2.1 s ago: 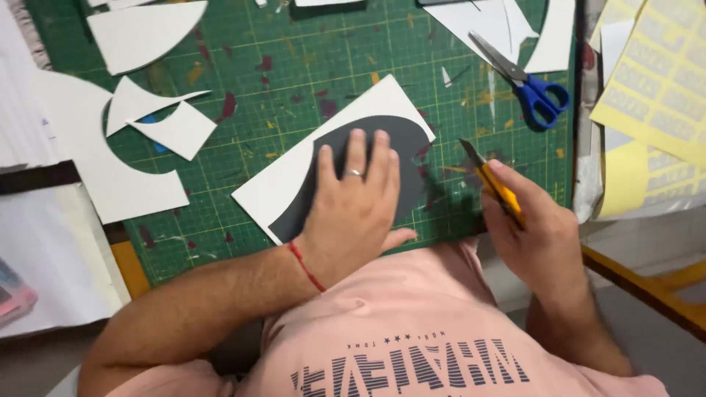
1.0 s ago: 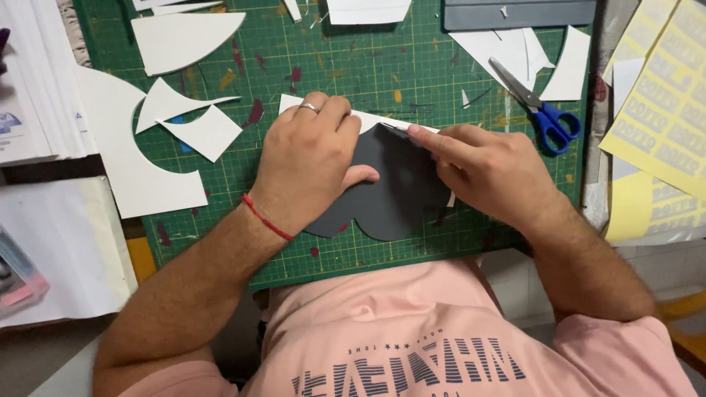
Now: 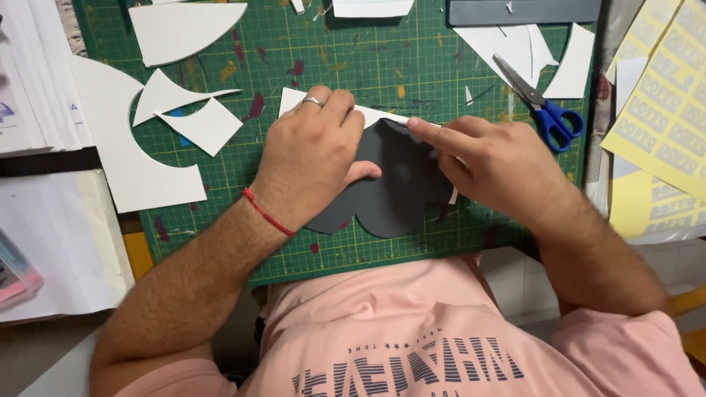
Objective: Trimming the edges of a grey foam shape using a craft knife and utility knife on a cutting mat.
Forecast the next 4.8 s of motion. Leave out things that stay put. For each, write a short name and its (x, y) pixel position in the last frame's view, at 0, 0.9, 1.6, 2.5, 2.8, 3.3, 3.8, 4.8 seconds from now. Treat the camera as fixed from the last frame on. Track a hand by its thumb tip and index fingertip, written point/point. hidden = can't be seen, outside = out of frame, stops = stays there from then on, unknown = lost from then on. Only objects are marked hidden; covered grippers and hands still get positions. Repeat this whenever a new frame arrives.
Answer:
yellow utility knife: (425, 131) (424, 126) (429, 130) (440, 136) (443, 139) (447, 143) (451, 145) (457, 150)
left hand: (376, 177)/(347, 131) (379, 197)/(353, 119) stops
right hand: (445, 147)/(413, 126) (458, 151)/(414, 123) (465, 155)/(423, 126) (476, 158)/(432, 130) (479, 162)/(436, 132) (484, 164)/(441, 136) (484, 171)/(446, 138) (486, 177)/(452, 144)

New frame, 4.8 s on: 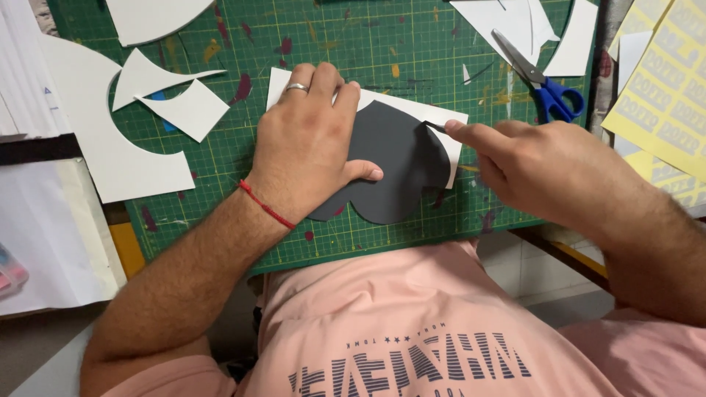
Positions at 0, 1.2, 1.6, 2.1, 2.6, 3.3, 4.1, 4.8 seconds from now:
grey foam shape with white backing: (368, 158) (369, 157) (369, 158) (369, 157) (369, 157) (368, 160) (357, 201) (359, 202)
yellow utility knife: (455, 133) (464, 147) (467, 153) (470, 158) (473, 165) (476, 165) (447, 130) (449, 132)
left hand: (377, 181)/(343, 105) (381, 177)/(343, 108) (381, 177)/(343, 109) (382, 176)/(343, 109) (382, 175)/(341, 107) (384, 178)/(339, 117) (416, 186)/(412, 85) (416, 183)/(412, 85)
right hand: (484, 161)/(449, 126) (487, 169)/(460, 136) (487, 174)/(463, 140) (489, 180)/(466, 145) (492, 186)/(468, 150) (487, 189)/(467, 151) (474, 152)/(437, 125) (480, 152)/(447, 131)

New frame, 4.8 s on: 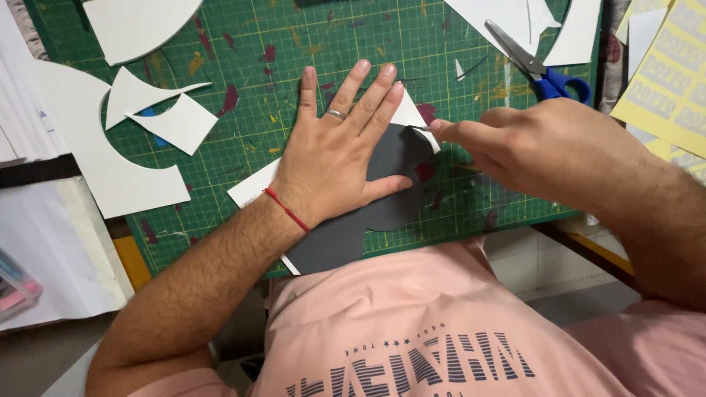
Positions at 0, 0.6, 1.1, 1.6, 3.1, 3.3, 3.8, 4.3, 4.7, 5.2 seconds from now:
grey foam shape with white backing: (353, 207) (354, 207) (354, 207) (354, 208) (353, 208) (353, 207) (353, 206) (354, 206) (354, 205) (362, 195)
yellow utility knife: (443, 132) (448, 136) (452, 139) (455, 145) (462, 162) (462, 165) (459, 174) (457, 184) (455, 189) (483, 195)
left hand: (412, 185)/(402, 86) (413, 185)/(401, 86) (412, 184)/(401, 86) (414, 183)/(401, 86) (413, 181)/(401, 86) (414, 182)/(401, 85) (415, 180)/(401, 84) (414, 179)/(400, 84) (414, 179)/(401, 83) (413, 184)/(355, 93)
right hand: (476, 152)/(441, 131) (476, 160)/(444, 133) (480, 166)/(446, 135) (488, 170)/(452, 140) (476, 186)/(457, 150) (476, 190)/(457, 154) (472, 201)/(456, 160) (465, 211)/(457, 166) (459, 214)/(454, 170) (484, 214)/(475, 175)

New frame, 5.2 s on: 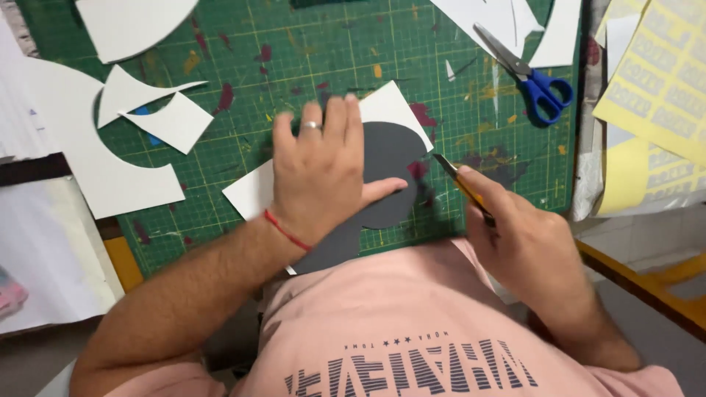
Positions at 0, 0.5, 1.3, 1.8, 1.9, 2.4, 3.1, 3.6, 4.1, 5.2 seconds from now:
grey foam shape with white backing: (355, 195) (339, 189) (336, 191) stops
yellow utility knife: (472, 193) (409, 130) (338, 135) (334, 129) (331, 128) (343, 112) (357, 112) (370, 112) (381, 114) (424, 127)
left hand: (404, 184)/(347, 96) (412, 222)/(406, 172) (409, 223)/(399, 182) (408, 222)/(419, 174) (406, 222)/(418, 171) (406, 219)/(417, 171) (404, 218)/(416, 167) (404, 221)/(415, 169) stops
right hand: (473, 211)/(464, 174) (417, 136)/(388, 128) (368, 135)/(332, 134) (386, 122)/(326, 131) (389, 134)/(325, 133) (392, 116)/(333, 126) (406, 107)/(346, 124) (418, 103)/(359, 120) (430, 105)/(373, 117) (460, 142)/(422, 119)

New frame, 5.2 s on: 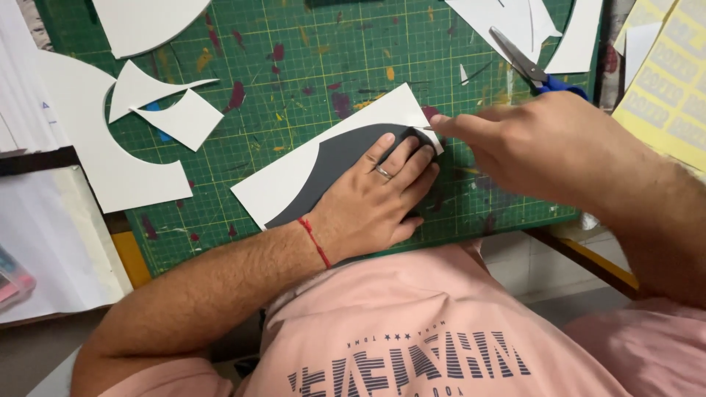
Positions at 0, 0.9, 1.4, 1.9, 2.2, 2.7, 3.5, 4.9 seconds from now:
grey foam shape with white backing: (347, 191) (357, 194) (363, 207) (378, 199) (390, 207) (401, 235) (377, 212) (379, 199)
yellow utility knife: (443, 129) (502, 160) (466, 130) (511, 117) (510, 115) (528, 92) (546, 64) (485, 166)
curved white foam offcut: hidden (419, 109) (419, 109) (456, 118) (459, 119) (460, 115) (399, 25) (399, 25)
left hand: (419, 225)/(435, 167) (427, 206)/(425, 142) (411, 187)/(398, 95) (392, 171)/(339, 148) (401, 185)/(336, 166) (406, 219)/(342, 183) (394, 190)/(346, 162) (379, 170)/(332, 143)
right hand: (480, 145)/(442, 121) (497, 174)/(489, 138) (440, 151)/(452, 130) (473, 142)/(491, 127) (476, 136)/(495, 117) (481, 113)/(508, 99) (537, 73)/(521, 55) (499, 155)/(470, 153)

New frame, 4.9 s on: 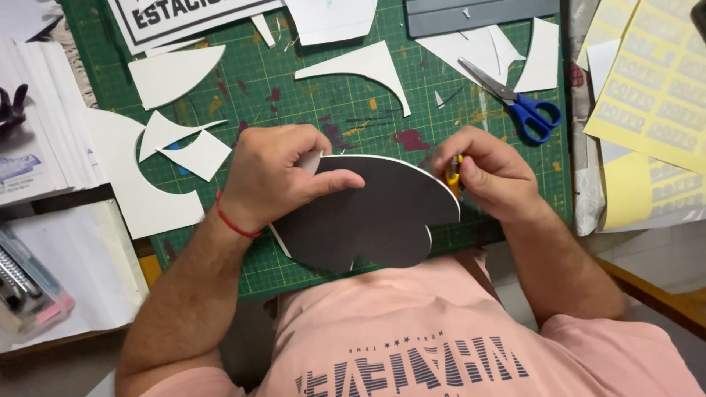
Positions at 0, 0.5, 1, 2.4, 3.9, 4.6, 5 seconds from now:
grey foam shape with white backing: (362, 210) (365, 213) (368, 215) (371, 215) (365, 195) (354, 197) (356, 217)
yellow utility knife: (455, 174) (448, 177) hidden (458, 165) (498, 163) (490, 159) (480, 163)
left hand: (359, 183)/(318, 163) (354, 175)/(322, 163) (358, 172)/(327, 165) (359, 170)/(325, 170) (353, 167)/(314, 158) (352, 169)/(307, 155) (360, 190)/(320, 170)
right hand: (465, 164)/(441, 164) (480, 235)/(431, 184) (459, 226)/(436, 182) (460, 224)/(440, 174) (457, 175)/(458, 164) (445, 174)/(454, 177) (440, 166)/(437, 163)

